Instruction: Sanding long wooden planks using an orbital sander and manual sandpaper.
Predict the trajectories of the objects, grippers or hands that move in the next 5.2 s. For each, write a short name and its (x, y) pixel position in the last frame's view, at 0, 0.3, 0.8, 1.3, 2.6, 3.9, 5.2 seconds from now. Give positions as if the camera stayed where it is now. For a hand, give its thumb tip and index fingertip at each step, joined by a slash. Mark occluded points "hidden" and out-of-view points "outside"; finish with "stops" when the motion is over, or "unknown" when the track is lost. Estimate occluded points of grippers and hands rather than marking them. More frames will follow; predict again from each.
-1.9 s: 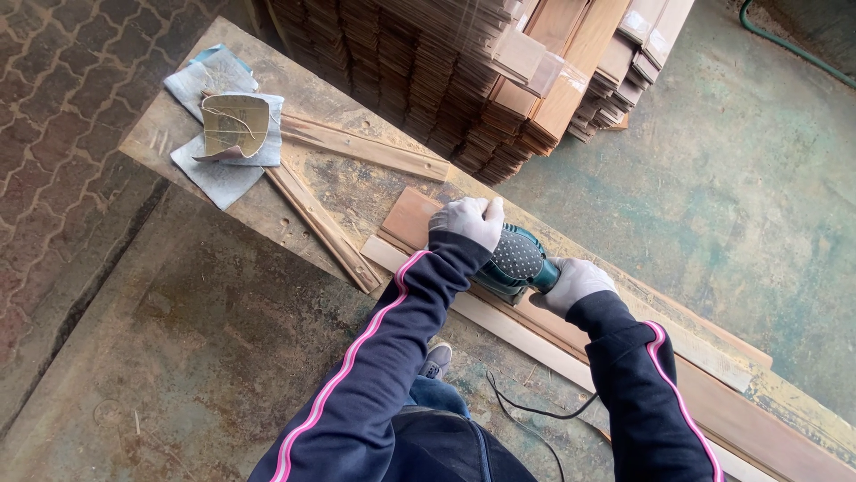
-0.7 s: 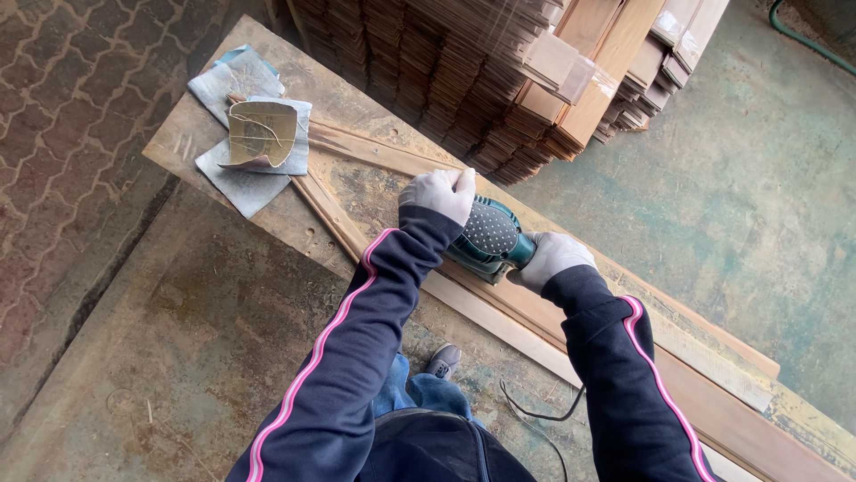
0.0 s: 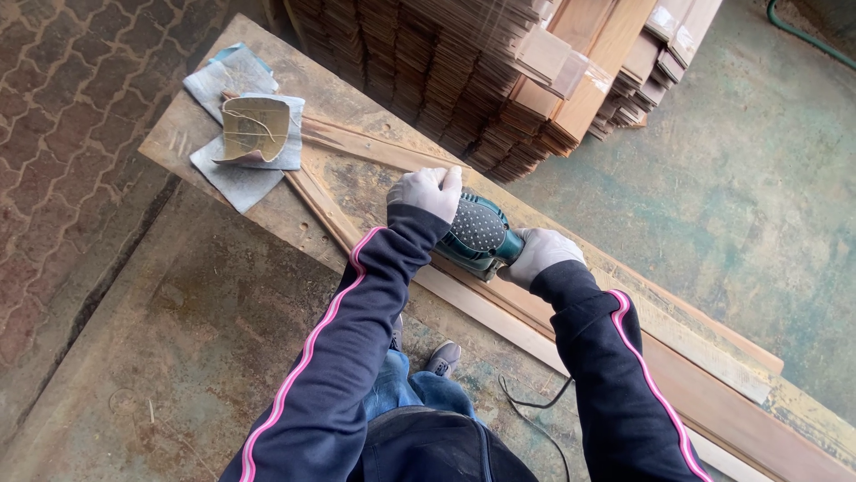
teal orbital sander: (473, 229) (517, 257) (600, 305) (665, 346) (545, 265) (491, 238) (678, 379)
left hand: (457, 165)/(456, 182) (504, 194)/(496, 213) (595, 246)/(577, 259) (671, 293)/(649, 301) (545, 202)/(525, 222) (488, 175)/(473, 195) (681, 324)/(654, 333)
right hand: (500, 273)/(504, 248) (541, 301)/(545, 276) (618, 349)/(621, 326) (674, 389)/(682, 370) (567, 313)/(577, 294) (522, 285)/(523, 261) (683, 415)/(690, 392)

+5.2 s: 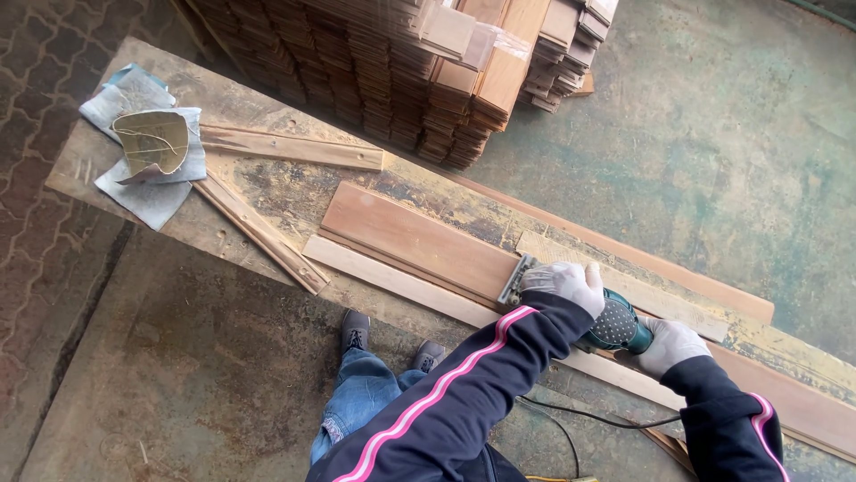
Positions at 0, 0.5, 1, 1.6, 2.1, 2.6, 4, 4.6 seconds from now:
teal orbital sander: (606, 323) (568, 306) (515, 282) (447, 256) (395, 229) (364, 212) (600, 303) (611, 297)
left hand: (595, 265)/(576, 280) (550, 248)/(536, 266) (500, 225)/(487, 245) (430, 200)/(422, 219) (372, 169)/(370, 195) (340, 152)/(341, 178) (591, 247)/(572, 262) (604, 241)/(585, 255)
right hand: (617, 359)/(625, 335) (581, 341)/(590, 318) (535, 317)/(545, 293) (473, 294)/(481, 263) (431, 261)/(436, 233) (411, 241)/(406, 220) (613, 343)/(626, 321) (624, 336)/(631, 313)

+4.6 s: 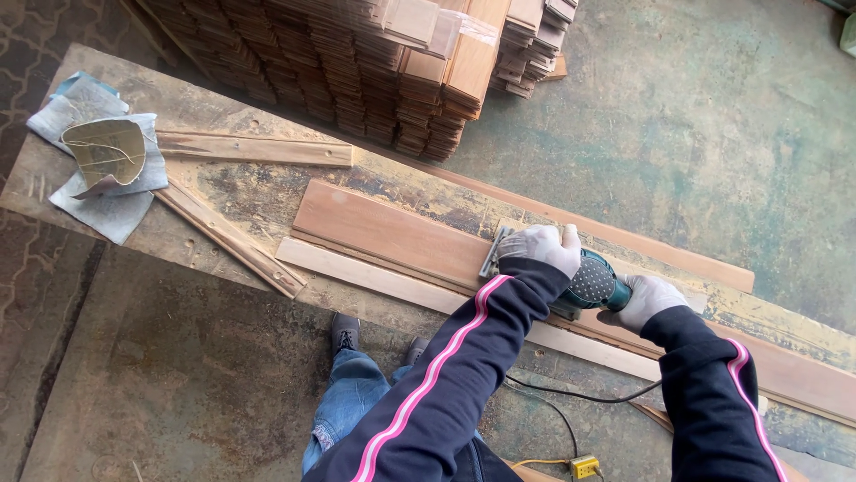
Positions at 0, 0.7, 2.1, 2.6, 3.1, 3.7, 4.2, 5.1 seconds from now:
teal orbital sander: (584, 281) (508, 256) (363, 198) (347, 201) (525, 290) (753, 395) (723, 377) (649, 346)
left hand: (572, 225)/(556, 241) (489, 198)/(478, 216) (340, 134)/(339, 161) (330, 142)/(326, 161) (522, 235)/(490, 245) (753, 350)/(717, 358) (711, 330)/(696, 341) (631, 308)/(625, 311)
right hand: (600, 320)/(607, 296) (531, 296)/(540, 275) (407, 234)/(412, 216) (402, 248)/(407, 235) (579, 340)/(576, 325) (766, 425)/(764, 394) (734, 406)/(730, 379) (672, 371)/(666, 340)

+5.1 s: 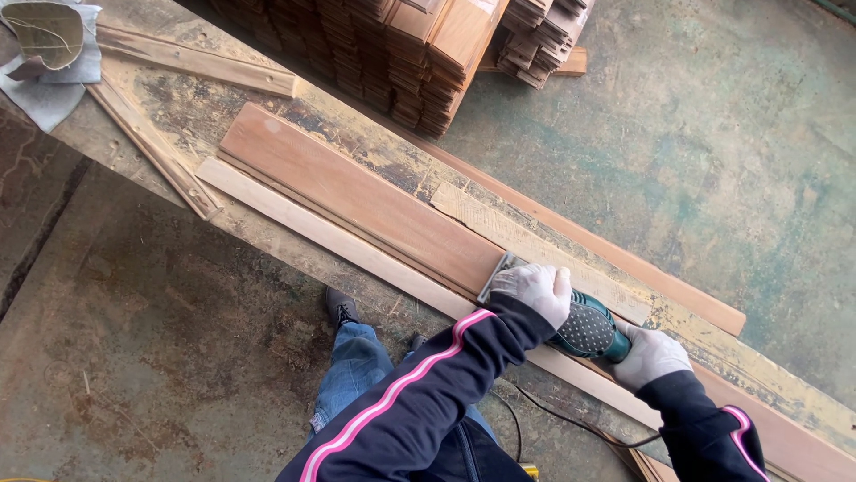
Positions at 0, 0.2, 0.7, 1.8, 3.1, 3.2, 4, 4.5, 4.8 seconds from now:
teal orbital sander: (579, 327) (565, 317) (519, 293) (407, 226) (253, 125) (243, 116) (375, 205) (520, 272) (588, 312)
left hand: (563, 280)/(558, 284) (545, 267)/(540, 275) (496, 236)/(490, 252) (378, 164)/(380, 184) (213, 51)/(234, 85) (205, 42)/(225, 76) (350, 139)/(356, 163) (498, 213)/(491, 231) (570, 255)/(559, 272)
right hand: (600, 358)/(604, 328) (582, 351)/(589, 320) (537, 326)/(552, 296) (431, 261)/(444, 231) (275, 158)/(298, 143) (267, 150)/(288, 128) (403, 242)/(414, 223) (538, 310)/(549, 285) (603, 349)/(616, 325)

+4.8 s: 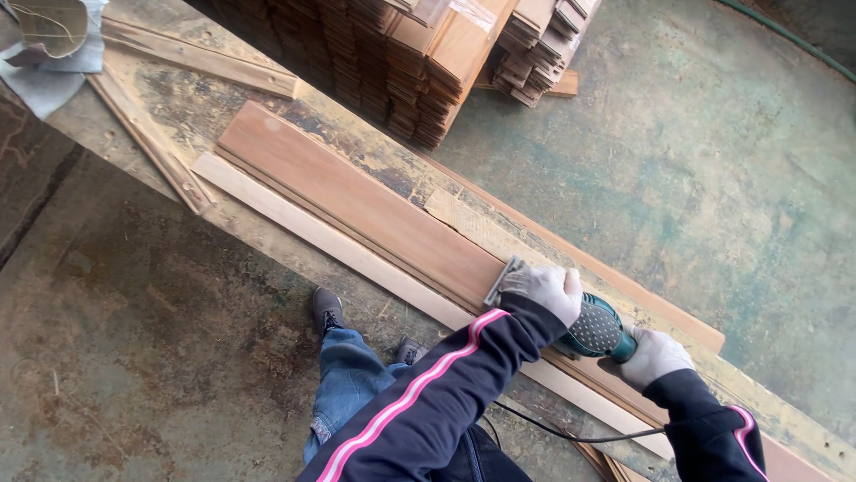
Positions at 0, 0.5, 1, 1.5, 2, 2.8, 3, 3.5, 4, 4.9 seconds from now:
teal orbital sander: (587, 328) (623, 353) (581, 322) (530, 284) (469, 245) (373, 169) (344, 148) (275, 89) (261, 85) (461, 219)
left hand: (574, 270)/(561, 286) (612, 297)/(598, 311) (565, 265)/(553, 277) (511, 224)/(506, 241) (447, 180)/(445, 201) (345, 97)/(350, 124) (314, 72)/(322, 103) (240, 10)/(252, 43) (229, 7)/(243, 37) (437, 146)/(438, 171)
right hand: (600, 365)/(613, 342) (632, 389)/(641, 365) (592, 358)/(606, 340) (546, 324)/(560, 302) (488, 286)/(505, 268) (395, 212)/(421, 198) (369, 192)/(394, 180) (296, 136)/(325, 123) (284, 130)/(313, 121) (473, 265)/(496, 254)

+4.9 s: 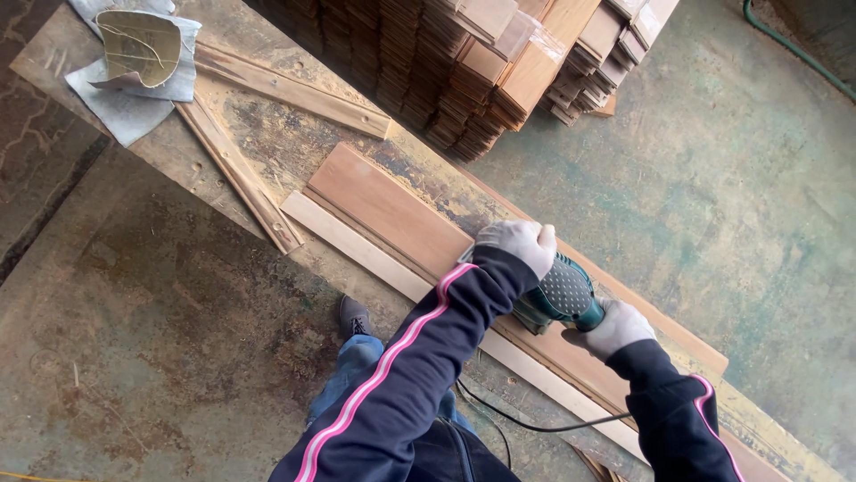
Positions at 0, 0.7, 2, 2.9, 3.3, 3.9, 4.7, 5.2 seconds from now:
teal orbital sander: (558, 291) (468, 244) (539, 306) (576, 340) (524, 302) (456, 255) (357, 196) (510, 330)
left hand: (548, 224)/(538, 242) (455, 174)/(451, 198) (522, 245)/(514, 262) (561, 281)/(547, 293) (502, 242)/(495, 253) (431, 190)/(431, 207) (332, 143)/(321, 150) (475, 271)/(473, 274)
right hand: (565, 335)/(582, 322) (480, 287)/(499, 267) (554, 347)/(564, 322) (585, 377)/(591, 349) (537, 340)/(546, 316) (477, 297)/(488, 272) (412, 245)/(417, 235) (575, 392)/(570, 377)

